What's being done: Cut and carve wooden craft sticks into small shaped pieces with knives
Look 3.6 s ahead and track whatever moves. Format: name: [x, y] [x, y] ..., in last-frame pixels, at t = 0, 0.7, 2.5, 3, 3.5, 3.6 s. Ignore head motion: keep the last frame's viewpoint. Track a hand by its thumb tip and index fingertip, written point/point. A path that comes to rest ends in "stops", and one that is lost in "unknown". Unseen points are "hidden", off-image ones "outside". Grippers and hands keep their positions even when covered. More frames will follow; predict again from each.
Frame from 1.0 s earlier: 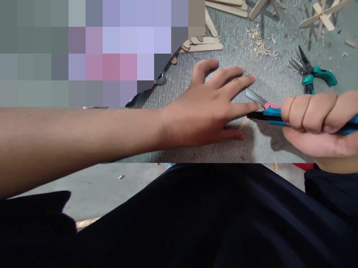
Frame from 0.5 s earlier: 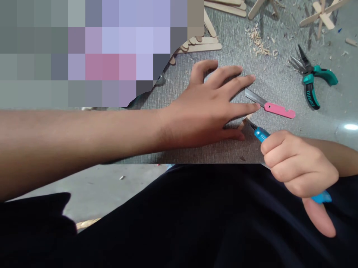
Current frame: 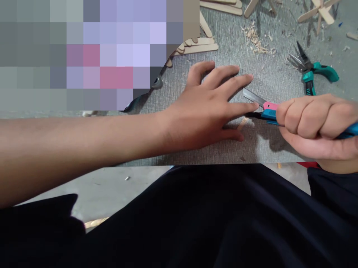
blue and black utility knife: [296, 123] [300, 111] hidden [343, 165] outside outside
notched wooden craft stick: [245, 121] [244, 120] [245, 119] [244, 118] [241, 110] [243, 110]
left hand: [239, 132]/[256, 106] [246, 132]/[256, 106] [242, 131]/[254, 107] [243, 132]/[253, 108] [235, 127]/[234, 122] [233, 126]/[236, 124]

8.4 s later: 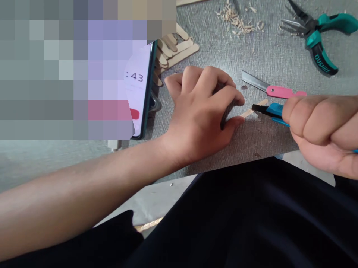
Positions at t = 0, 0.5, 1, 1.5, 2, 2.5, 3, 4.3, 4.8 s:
blue and black utility knife: hidden [299, 149] outside outside [275, 83] [266, 92] [265, 92] [266, 90] [263, 97]
notched wooden craft stick: [253, 110] [250, 107] [247, 124] [239, 93] [231, 92] [231, 92] [230, 92] [231, 93] [232, 96]
left hand: [234, 117]/[237, 104] [241, 118]/[237, 113] [233, 113]/[236, 124] [227, 99]/[230, 91] [217, 88]/[228, 80] [217, 91]/[226, 83] [217, 91]/[227, 84] [219, 92]/[228, 84] [215, 110]/[216, 111]

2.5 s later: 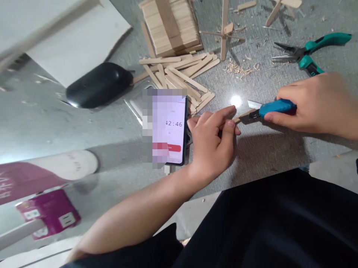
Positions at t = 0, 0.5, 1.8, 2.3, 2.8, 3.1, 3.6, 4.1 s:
blue and black utility knife: [272, 109] [271, 110] [271, 109] [270, 115] [276, 102] [280, 104] [281, 110] [279, 115]
notched wooden craft stick: [242, 117] [241, 117] [241, 118] [243, 120] [241, 105] [248, 113] [257, 126] [257, 129]
left hand: [231, 119]/[237, 111] [231, 119]/[238, 111] [232, 120]/[238, 111] [232, 133]/[232, 136] [234, 121]/[238, 125] [235, 122]/[241, 130] [243, 121]/[242, 140] [245, 124]/[243, 142]
right hand: [261, 116]/[287, 112] [261, 116]/[289, 111] [262, 118]/[293, 109] [265, 129]/[288, 111] [264, 124]/[286, 95] [265, 120]/[288, 103] [274, 109]/[267, 108] [272, 120]/[266, 111]

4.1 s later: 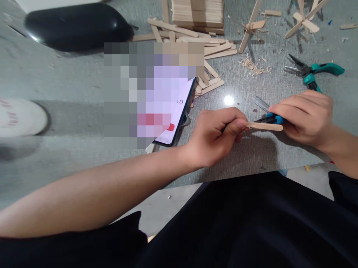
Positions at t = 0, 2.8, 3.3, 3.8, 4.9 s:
blue and black utility knife: [279, 119] [284, 111] [307, 96] [290, 124] [300, 106]
notched wooden craft stick: [260, 126] [262, 121] [259, 123] [260, 127] [252, 95]
left hand: [251, 118]/[242, 136] [254, 118]/[250, 133] [244, 119]/[257, 119] [251, 121]/[257, 120] [253, 112]/[246, 123]
right hand: [272, 122]/[267, 113] [279, 109]/[279, 107] [287, 105]/[291, 101] [269, 136]/[283, 138] [277, 123]/[283, 103]

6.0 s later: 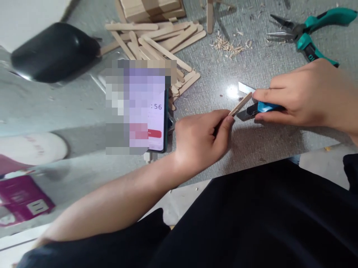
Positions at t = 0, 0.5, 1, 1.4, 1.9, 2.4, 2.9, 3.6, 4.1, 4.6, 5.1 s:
blue and black utility knife: [266, 108] [266, 108] [262, 109] [260, 111] [257, 111] [261, 112] [264, 114] [264, 116] [265, 117] [263, 116] [260, 117]
small pink folding knife: [251, 91] [251, 91] [251, 91] [250, 90] [250, 91] [255, 92] [266, 90] [273, 77] stops
left hand: [231, 117]/[231, 127] [231, 118]/[232, 124] [230, 118]/[227, 128] [229, 117]/[225, 129] [227, 117]/[224, 125] [229, 120]/[227, 127] [230, 120]/[228, 127] [231, 119]/[228, 125] [232, 119]/[229, 124] [231, 119]/[228, 124] [230, 120]/[226, 128]
right hand: [257, 113]/[256, 96] [256, 113]/[256, 100] [253, 116]/[256, 98] [252, 117]/[253, 100] [252, 118]/[252, 98] [255, 119]/[263, 101] [257, 122]/[267, 110] [257, 121]/[270, 107] [253, 122]/[270, 114] [253, 121]/[269, 115] [250, 124]/[266, 114]

